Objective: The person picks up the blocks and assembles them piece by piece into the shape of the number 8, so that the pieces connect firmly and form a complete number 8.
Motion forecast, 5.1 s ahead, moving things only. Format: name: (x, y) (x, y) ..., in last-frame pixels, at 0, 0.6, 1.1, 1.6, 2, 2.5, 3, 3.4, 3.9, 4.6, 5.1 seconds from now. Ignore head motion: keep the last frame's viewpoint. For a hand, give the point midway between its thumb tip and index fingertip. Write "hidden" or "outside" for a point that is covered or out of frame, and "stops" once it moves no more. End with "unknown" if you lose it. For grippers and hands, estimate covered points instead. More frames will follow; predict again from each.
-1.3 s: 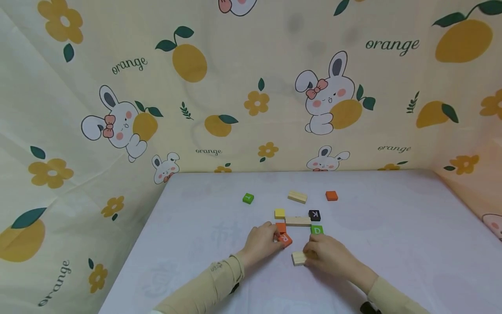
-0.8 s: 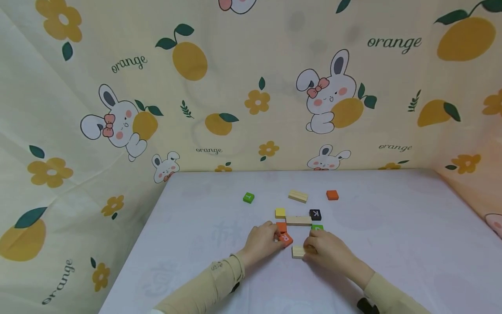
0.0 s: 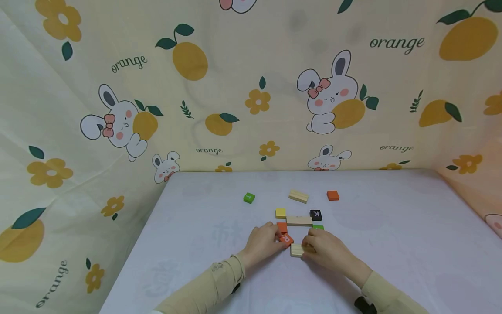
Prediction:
orange square block: (333, 195) (333, 195) (333, 195) (332, 195) (332, 195) (327, 197) (316, 202) (312, 204) stops
left hand: (288, 242) (287, 242) (287, 243) (286, 244) (286, 244) (286, 245) (285, 246) (285, 246) (285, 246) (280, 243) (261, 211)
right hand: (308, 251) (313, 236) (330, 206) (338, 193) (340, 192) (334, 195) (322, 200) (318, 202) stops

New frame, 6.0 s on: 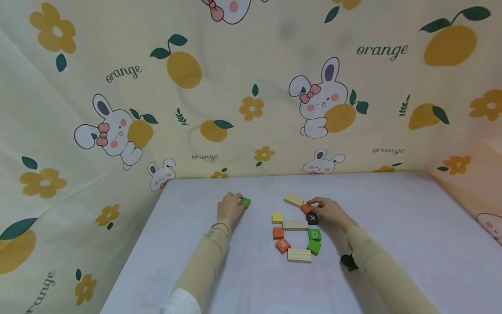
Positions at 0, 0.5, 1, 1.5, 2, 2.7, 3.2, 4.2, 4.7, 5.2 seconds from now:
green letter block: (245, 202) (246, 202) (256, 203) (270, 204) (278, 206) stops
left hand: (249, 202) (251, 202) (260, 202) (273, 204) (281, 205) stops

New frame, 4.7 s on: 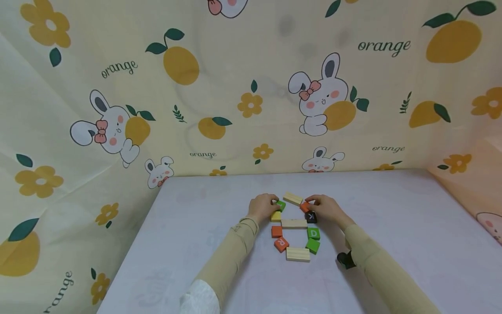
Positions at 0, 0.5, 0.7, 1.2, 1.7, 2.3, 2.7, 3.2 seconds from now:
right hand: (310, 204) (309, 202) (308, 198) (303, 195) stops

